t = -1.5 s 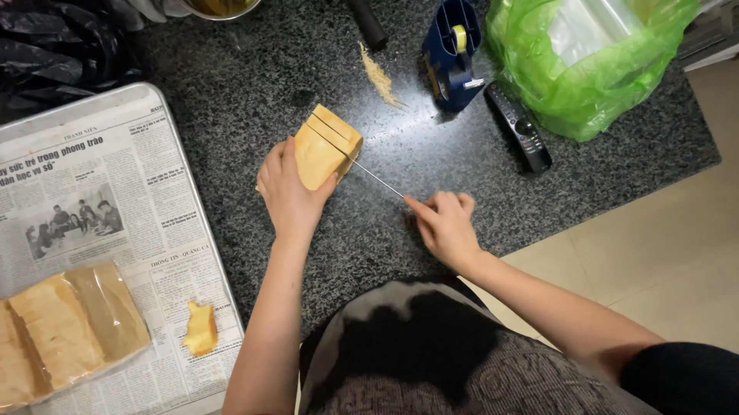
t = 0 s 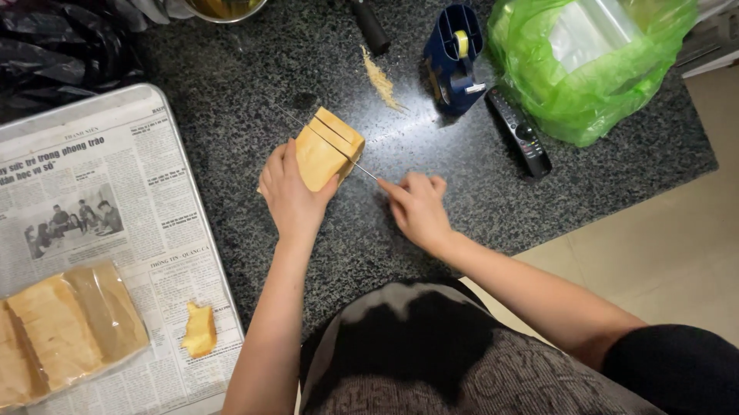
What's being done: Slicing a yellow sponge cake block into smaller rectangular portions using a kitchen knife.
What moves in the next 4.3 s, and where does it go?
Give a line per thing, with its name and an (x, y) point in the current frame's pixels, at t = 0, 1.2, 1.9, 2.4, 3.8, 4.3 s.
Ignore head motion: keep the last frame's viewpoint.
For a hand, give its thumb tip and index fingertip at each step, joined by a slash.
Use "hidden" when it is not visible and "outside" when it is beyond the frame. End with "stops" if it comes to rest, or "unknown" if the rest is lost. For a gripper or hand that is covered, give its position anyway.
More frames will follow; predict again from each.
long serrated knife with dark handle: (344, 156) (353, 160) (374, 175) (332, 144) (354, 159) (358, 163)
right hand: (393, 202)/(379, 182) (403, 208)/(390, 190) (426, 224)/(414, 206) (382, 189)/(366, 171) (402, 204)/(390, 187) (409, 208)/(396, 190)

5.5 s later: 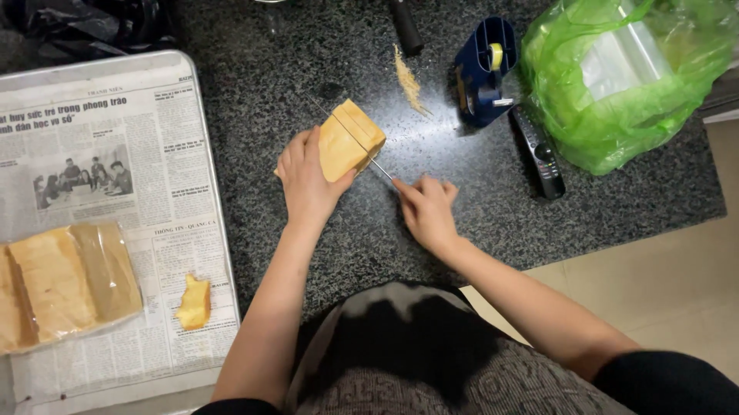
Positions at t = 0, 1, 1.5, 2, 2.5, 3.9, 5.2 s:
long serrated knife with dark handle: (364, 150) (354, 134) (385, 172) (358, 138) (373, 157) (389, 173) (351, 135)
right hand: (404, 200)/(394, 183) (393, 187)/(384, 170) (425, 224)/(418, 209) (398, 193)/(388, 174) (413, 207)/(405, 193) (433, 225)/(424, 207) (394, 184)/(383, 167)

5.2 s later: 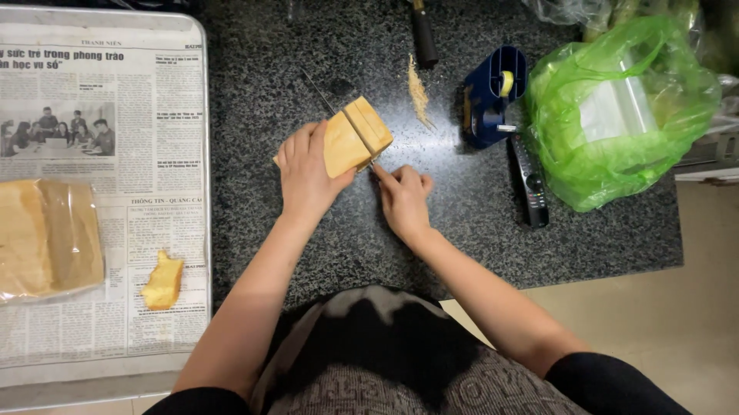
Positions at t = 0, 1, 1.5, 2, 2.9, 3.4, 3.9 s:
long serrated knife with dark handle: (348, 133) (398, 142) (364, 142) (373, 156) (347, 120) (356, 135) (378, 165)
left hand: (350, 171)/(324, 121) (376, 152)/(341, 91) (363, 160)/(330, 105) stops
right hand: (383, 186)/(375, 168) (428, 203)/(423, 184) (397, 200)/(394, 180) (407, 215)/(403, 195) (378, 176)/(374, 156) (390, 194)/(385, 172) (411, 222)/(407, 203)

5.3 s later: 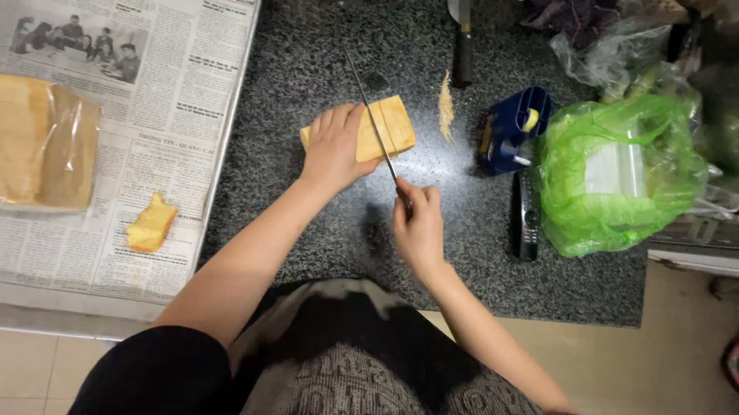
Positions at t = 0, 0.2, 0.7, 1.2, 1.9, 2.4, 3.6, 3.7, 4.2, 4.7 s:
long serrated knife with dark handle: (380, 139) (375, 124) (384, 152) (390, 164) (377, 136) (375, 132) (372, 125) (371, 124) (382, 150) (389, 168)
right hand: (399, 201)/(400, 181) (393, 183)/(394, 161) (400, 210)/(401, 189) (408, 222)/(409, 202) (395, 193)/(397, 173) (393, 189)/(395, 168) (391, 185)/(392, 165) (388, 179)/(389, 160) (399, 209)/(400, 190) (406, 225)/(407, 207)

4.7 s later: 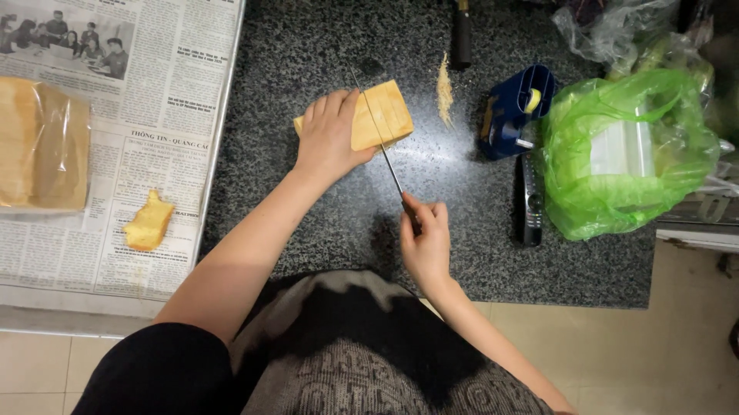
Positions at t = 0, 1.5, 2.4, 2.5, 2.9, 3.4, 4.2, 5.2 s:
long serrated knife with dark handle: (386, 156) (382, 147) (378, 137) (381, 145) (385, 155) (370, 116) (386, 159) (375, 127)
right hand: (404, 214)/(405, 195) (399, 206)/(400, 189) (396, 196)/(396, 177) (399, 204)/(400, 187) (401, 214)/(404, 195) (387, 174)/(387, 154) (405, 218)/(405, 202) (392, 187)/(393, 167)

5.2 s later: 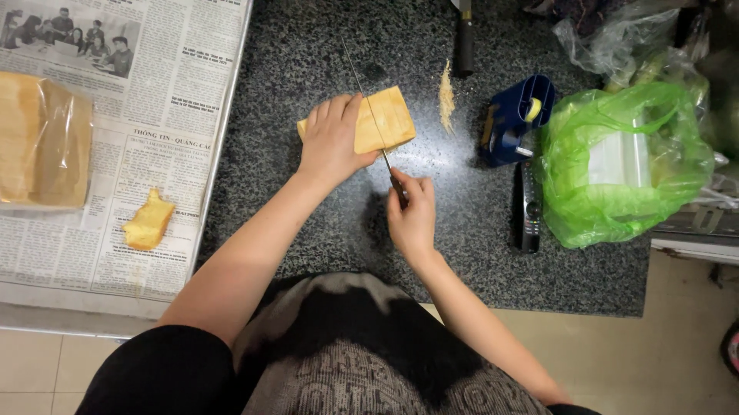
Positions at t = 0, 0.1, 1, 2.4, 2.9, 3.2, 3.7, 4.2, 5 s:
long serrated knife with dark handle: (378, 130) (381, 140) (375, 120) (377, 120) (384, 141) (391, 160) (377, 120) (386, 144) (378, 121)
right hand: (393, 190)/(394, 171) (397, 200)/(398, 182) (390, 178)/(390, 160) (392, 179)/(394, 161) (400, 200)/(401, 183) (408, 219)/(410, 201) (393, 177)/(394, 159) (401, 203)/(404, 185) (394, 180)/(395, 162)

